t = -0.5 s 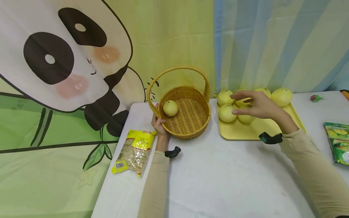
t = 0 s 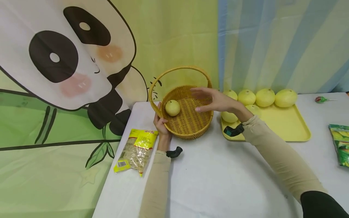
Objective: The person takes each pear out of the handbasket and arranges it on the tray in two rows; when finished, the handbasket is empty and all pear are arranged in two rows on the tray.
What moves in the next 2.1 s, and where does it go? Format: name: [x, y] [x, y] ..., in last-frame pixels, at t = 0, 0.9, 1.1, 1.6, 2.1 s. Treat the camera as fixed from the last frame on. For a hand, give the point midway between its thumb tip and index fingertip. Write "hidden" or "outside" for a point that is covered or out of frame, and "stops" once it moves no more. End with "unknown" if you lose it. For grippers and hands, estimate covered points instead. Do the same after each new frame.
round pale yellow pear: [173, 108] [173, 108] [172, 108] [175, 114] [178, 113]
right hand: [192, 100] [170, 104] [168, 107] [170, 113] [174, 111]

